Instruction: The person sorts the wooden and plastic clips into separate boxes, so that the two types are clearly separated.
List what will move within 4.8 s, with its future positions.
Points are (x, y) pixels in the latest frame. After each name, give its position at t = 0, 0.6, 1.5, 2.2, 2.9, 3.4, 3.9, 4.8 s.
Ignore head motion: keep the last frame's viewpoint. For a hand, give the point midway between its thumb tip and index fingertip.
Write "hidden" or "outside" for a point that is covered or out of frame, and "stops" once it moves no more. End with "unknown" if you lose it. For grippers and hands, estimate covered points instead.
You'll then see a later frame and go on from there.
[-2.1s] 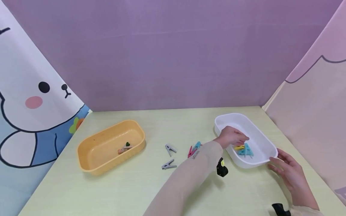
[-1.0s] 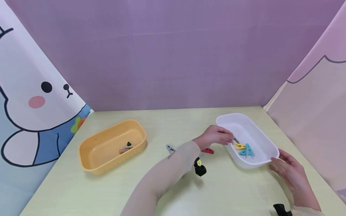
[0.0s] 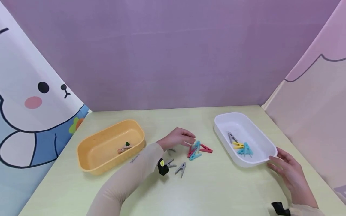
gray plastic clothespin: (171, 151) (171, 151) (170, 150) (170, 150) (179, 135) (185, 128) (191, 126) (207, 123)
left hand: (194, 139) (177, 140) (168, 152) (167, 151) (178, 137) (184, 130) (190, 126) (206, 122)

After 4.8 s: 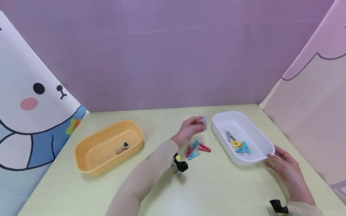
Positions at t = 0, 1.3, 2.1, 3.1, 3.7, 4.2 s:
gray plastic clothespin: (205, 122) (229, 122) (241, 126) (239, 139) stops
left hand: (204, 122) (229, 123) (239, 128) (238, 132) (239, 130) (227, 129)

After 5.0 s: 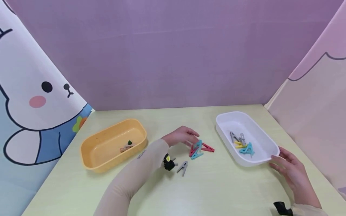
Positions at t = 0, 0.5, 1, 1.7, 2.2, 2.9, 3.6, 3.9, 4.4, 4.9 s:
gray plastic clothespin: (174, 163) (174, 163) (174, 163) (170, 162) (172, 158) (182, 147) (190, 141) (195, 137) (205, 132) (214, 128)

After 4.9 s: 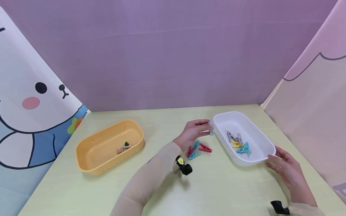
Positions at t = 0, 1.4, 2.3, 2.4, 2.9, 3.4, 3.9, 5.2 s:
gray plastic clothespin: (211, 128) (232, 127) (237, 132) (237, 133) (234, 140) stops
left hand: (210, 124) (231, 125) (234, 129) (235, 130) (234, 130) (235, 129) (225, 129) (188, 155)

